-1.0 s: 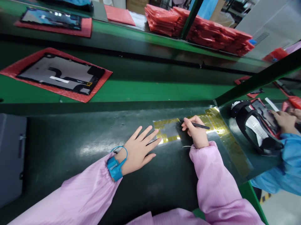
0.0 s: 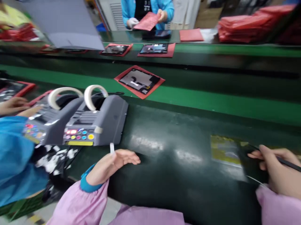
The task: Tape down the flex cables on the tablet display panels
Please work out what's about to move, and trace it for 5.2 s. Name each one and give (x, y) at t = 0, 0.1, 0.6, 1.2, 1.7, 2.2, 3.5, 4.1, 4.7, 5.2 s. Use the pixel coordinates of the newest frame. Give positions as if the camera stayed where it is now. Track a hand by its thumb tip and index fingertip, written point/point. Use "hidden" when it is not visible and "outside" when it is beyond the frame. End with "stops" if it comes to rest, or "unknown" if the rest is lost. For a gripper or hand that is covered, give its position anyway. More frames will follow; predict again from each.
black tweezers: (285, 162) (297, 168) (255, 155) (230, 139) (230, 136) (231, 137) (229, 137) (230, 138) (243, 139) hidden
white tape strip: (112, 149) (137, 150) (169, 131) (169, 130) (169, 131) (169, 132) (170, 131) (170, 132) (170, 131) (170, 128)
small yellow tape piece: (244, 144) (249, 146) (219, 137) (203, 131) (208, 128) (203, 129) (204, 130) (202, 131) (211, 121) outside
left hand: (117, 153)/(133, 154) (145, 159)/(156, 157) (179, 142)/(183, 144) (177, 140)/(182, 142) (177, 142)/(183, 141) (177, 144)/(183, 142) (178, 143)/(184, 142) (177, 143)/(183, 142) (178, 142)/(183, 141) (177, 138)/(183, 138)
right hand: (261, 146)/(264, 157) (263, 145)/(269, 158) (232, 137)/(238, 148) (217, 129)/(222, 138) (223, 127)/(225, 137) (219, 127)/(222, 137) (219, 128)/(222, 137) (217, 129)/(221, 137) (231, 124)/(224, 128) outside

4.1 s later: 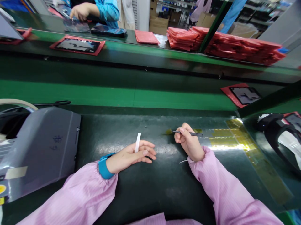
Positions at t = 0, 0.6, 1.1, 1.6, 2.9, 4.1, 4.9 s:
black tweezers: (190, 133) (198, 131) hidden hidden (185, 151) (169, 172) (169, 173)
tablet display panel: (245, 95) (245, 95) (237, 92) hidden (142, 136) (146, 132) (146, 132)
red bubble wrap bag: (241, 96) (241, 96) (231, 92) hidden (142, 120) stops
white tape strip: (138, 142) (137, 142) (136, 141) (137, 138) (111, 132) (131, 190) (140, 188)
small yellow tape piece: (169, 132) (174, 121) (239, 95) hidden (160, 149) (147, 162) (149, 162)
left hand: (148, 151)/(154, 148) (149, 150)/(154, 147) (147, 146)/(153, 144) (146, 143)/(154, 142) (130, 132)/(105, 113) (139, 172)/(147, 156) (140, 175)/(148, 163)
right hand: (179, 127)/(184, 134) (188, 121)/(184, 125) (226, 104)/(225, 102) unknown

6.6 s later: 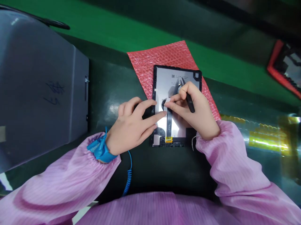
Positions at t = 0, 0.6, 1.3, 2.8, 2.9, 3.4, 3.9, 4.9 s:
black tweezers: (188, 97) (238, 88) (258, 66) (243, 138) (247, 141) (249, 162) (267, 167) (254, 176)
tablet display panel: (176, 106) (186, 106) hidden hidden hidden hidden hidden hidden
tablet display panel: (290, 65) (290, 65) (292, 63) (170, 114) (170, 114) (167, 107) (168, 98) (168, 98)
red bubble wrap bag: (285, 69) (285, 69) (283, 70) (203, 86) stops
clear sheet of yellow tape pieces: (256, 134) (256, 134) (256, 134) (257, 132) (254, 132) (250, 150) stops
left hand: (153, 123)/(164, 114) (169, 144)/(184, 130) (231, 92)/(234, 90) (201, 193)/(211, 173) (197, 200)/(215, 176) (158, 137)/(176, 131) (201, 168)/(214, 160) outside/(181, 182)
right hand: (166, 104)/(184, 102) (216, 84)/(230, 85) (261, 68)/(259, 63) (230, 134)/(233, 133) (233, 135)/(236, 133) (232, 157)/(236, 152) (250, 152)/(248, 155) (237, 164)/(236, 170)

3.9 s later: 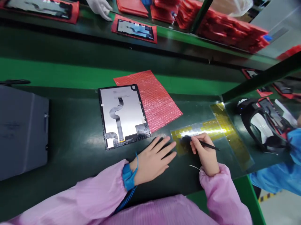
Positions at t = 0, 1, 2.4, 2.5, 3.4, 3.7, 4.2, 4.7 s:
black tweezers: (205, 144) (193, 153) (141, 144) (140, 145) (140, 146) (143, 150) (137, 127) (119, 111)
white tape strip: outside outside (103, 164) (104, 165) (118, 161) (116, 177) (122, 131) (107, 118)
small yellow tape piece: hidden (166, 147) (123, 143) stops
left hand: (168, 166)/(175, 154) (121, 221)/(139, 179) (114, 151)/(123, 133) (114, 151)/(123, 135) (113, 150)/(124, 146) (115, 158)/(128, 155) (119, 160)/(126, 142) (104, 134)/(113, 126)
right hand: (191, 137)/(194, 140) (181, 149)/(187, 155) (128, 138)/(136, 145) (128, 138)/(135, 145) (127, 141)/(133, 147) (137, 148)/(138, 146) (117, 135)/(136, 131) (98, 117)/(121, 112)

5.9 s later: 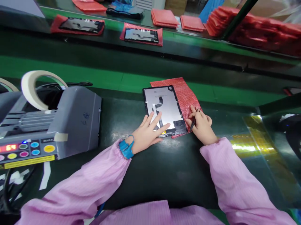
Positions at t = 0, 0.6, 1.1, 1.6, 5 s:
black tweezers: (193, 122) (262, 144) (265, 148) (266, 145) (216, 121)
tablet display panel: (165, 112) (196, 77) (129, 47) stops
red bubble wrap bag: (179, 105) (205, 74) (138, 40) stops
white tape strip: (155, 114) (189, 82) (124, 53) stops
white tape strip: (46, 176) hidden hidden hidden (139, 125)
small yellow tape piece: (163, 133) (155, 102) (143, 56) stops
left hand: (159, 139)/(168, 125) (200, 99)/(194, 92) (209, 136)/(217, 125) (201, 153)/(212, 145) (152, 135)/(155, 134)
right hand: (185, 118)/(188, 116) (243, 137)/(250, 136) (264, 138)/(244, 134) (253, 135)/(249, 138) (218, 118)/(214, 120)

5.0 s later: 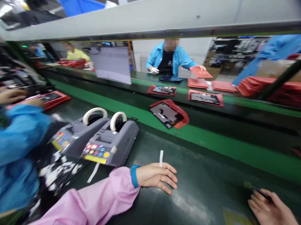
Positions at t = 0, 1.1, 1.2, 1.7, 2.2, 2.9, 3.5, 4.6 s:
black tweezers: (261, 194) (285, 198) outside hidden hidden (234, 160) (244, 188) (221, 223)
tablet display panel: outside outside outside outside (242, 142) (202, 185) (192, 168) (192, 168)
red bubble wrap bag: outside outside outside outside (245, 146) (203, 195) (193, 181) (193, 181)
white tape strip: (161, 159) (165, 153) (166, 153) (169, 153) (184, 133) (186, 133) (165, 182) (176, 207)
small yellow tape piece: (247, 185) (251, 170) (262, 166) outside (221, 122) hidden hidden (190, 196)
left hand: (170, 173)/(174, 174) (174, 164)/(178, 168) (174, 164)/(178, 169) (177, 164)/(182, 168) (195, 134)/(199, 137) (191, 150)/(197, 147) (176, 183)/(186, 179) (179, 204)/(192, 198)
right hand: (264, 189)/(258, 191) (269, 182)/(254, 179) (280, 176)/(266, 173) (271, 155)/(279, 153) (214, 139)/(212, 145) (214, 161)/(229, 159) (228, 174)/(232, 178) (212, 215)/(220, 224)

